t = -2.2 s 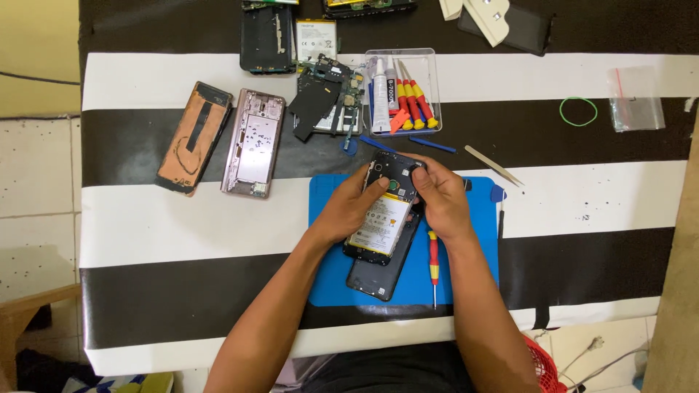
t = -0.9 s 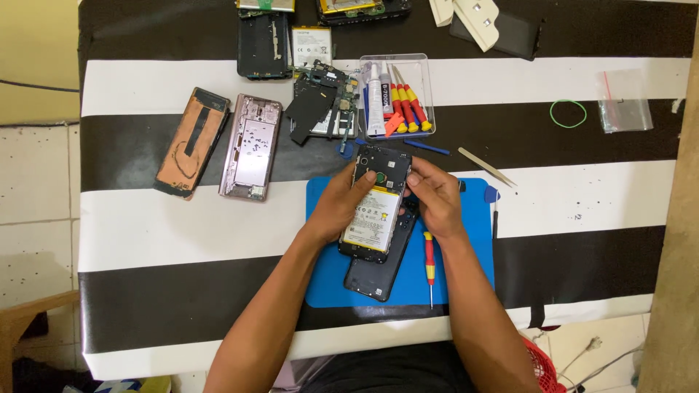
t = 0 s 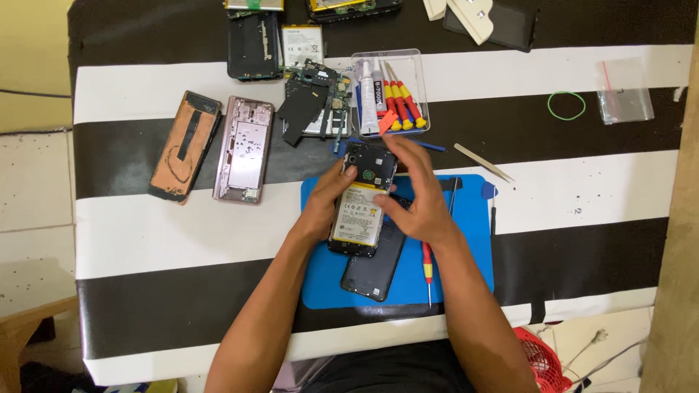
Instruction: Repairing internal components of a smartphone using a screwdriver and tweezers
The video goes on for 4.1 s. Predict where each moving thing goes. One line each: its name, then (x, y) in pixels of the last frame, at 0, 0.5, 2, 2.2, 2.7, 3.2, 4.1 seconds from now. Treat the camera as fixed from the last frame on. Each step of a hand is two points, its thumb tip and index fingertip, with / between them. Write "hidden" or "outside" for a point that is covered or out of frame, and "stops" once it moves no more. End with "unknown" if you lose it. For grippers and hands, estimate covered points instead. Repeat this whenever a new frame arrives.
opened smartphone with exposed battery: (362, 201) (323, 170) (376, 204) (375, 205) (372, 213) (358, 207) (351, 209)
left hand: (356, 173)/(367, 151) (300, 149)/(316, 126) (376, 195)/(378, 175) (377, 186)/(385, 166) (377, 178)/(386, 179) (364, 169)/(363, 187) (367, 168)/(362, 176)
right hand: (372, 194)/(388, 143) (470, 141)/(467, 132) (405, 165)/(392, 149) (404, 165)/(390, 154) (398, 164)/(386, 165) (438, 150)/(417, 141) (446, 222)/(436, 220)

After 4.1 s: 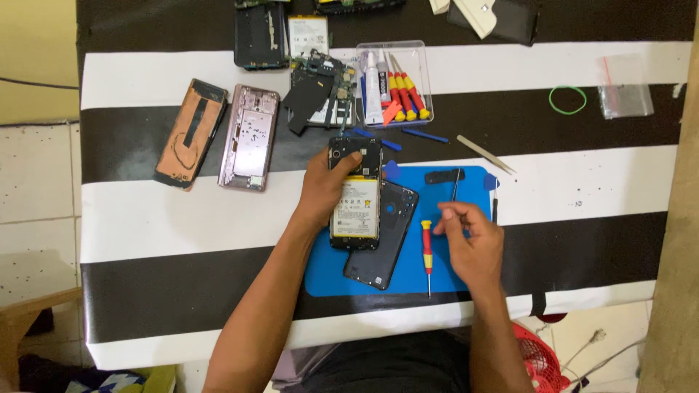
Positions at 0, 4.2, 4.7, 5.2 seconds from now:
opened smartphone with exposed battery: (356, 194) (360, 186) (361, 187) (333, 178)
left hand: (372, 153)/(367, 162) (364, 154)/(356, 162) (364, 153)/(359, 159) (334, 141)/(333, 148)

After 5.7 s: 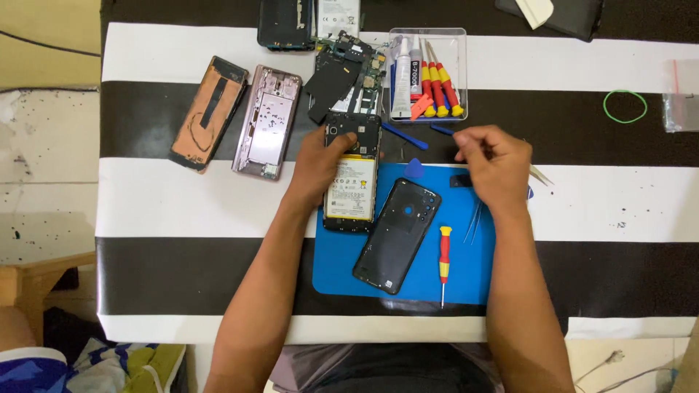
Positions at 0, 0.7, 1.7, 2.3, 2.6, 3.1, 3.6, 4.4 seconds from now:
opened smartphone with exposed battery: (352, 174) (348, 168) (348, 173) (347, 175) (354, 181) (376, 208) stops
dark metal tweezers: (475, 217) (475, 217) (484, 215) (488, 239) (476, 221) (453, 187) (426, 146) (437, 147)
left hand: (362, 134)/(359, 140) (358, 123)/(355, 127) (366, 133)/(367, 132) (368, 133)/(370, 132) (369, 148)/(371, 141) (394, 178)/(391, 179) (403, 174)/(399, 180) (407, 166)/(403, 171)
right hand: (458, 134)/(455, 136) (466, 207)/(478, 209) (485, 214)/(488, 222) (490, 241)/(490, 199) (502, 215)/(504, 189) (399, 154)/(391, 154) (403, 160)/(399, 157) (409, 151)/(402, 148)

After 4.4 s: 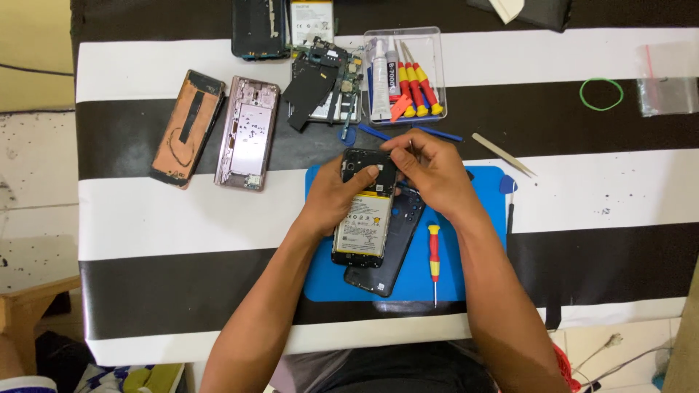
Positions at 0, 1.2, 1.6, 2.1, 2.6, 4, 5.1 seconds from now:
opened smartphone with exposed battery: (365, 209) (345, 193) (338, 183) stops
dark metal tweezers: (414, 148) hidden (460, 139) (425, 155) (426, 201) stops
left hand: (389, 168)/(386, 173) (362, 140)/(362, 149) (344, 131)/(344, 137) stops
right hand: (391, 153)/(384, 150) (457, 138)/(446, 113) (443, 141)/(445, 134) (398, 175)/(402, 168) (399, 203)/(407, 203) stops

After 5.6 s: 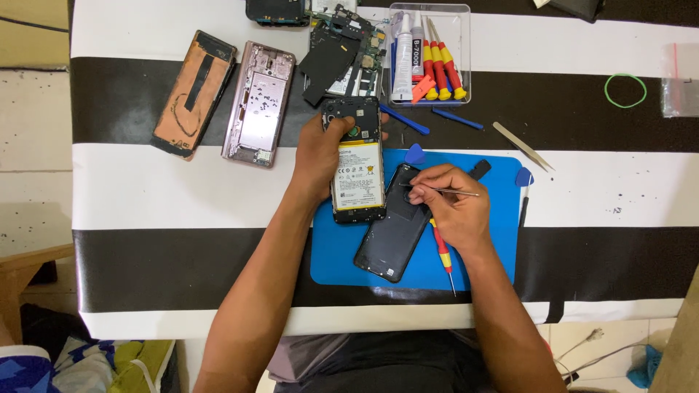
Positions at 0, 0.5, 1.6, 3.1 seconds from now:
opened smartphone with exposed battery: (356, 160) (361, 163) (375, 176) (351, 160)
dark metal tweezers: (444, 190) (462, 183) (507, 171) (578, 165)
left hand: (368, 110)/(367, 116) (381, 118)/(379, 124) (391, 137)/(390, 137) (339, 124)/(361, 118)
right hand: (414, 183)/(419, 189) (433, 175)/(440, 184) (486, 162)/(493, 168) (565, 147)/(567, 155)

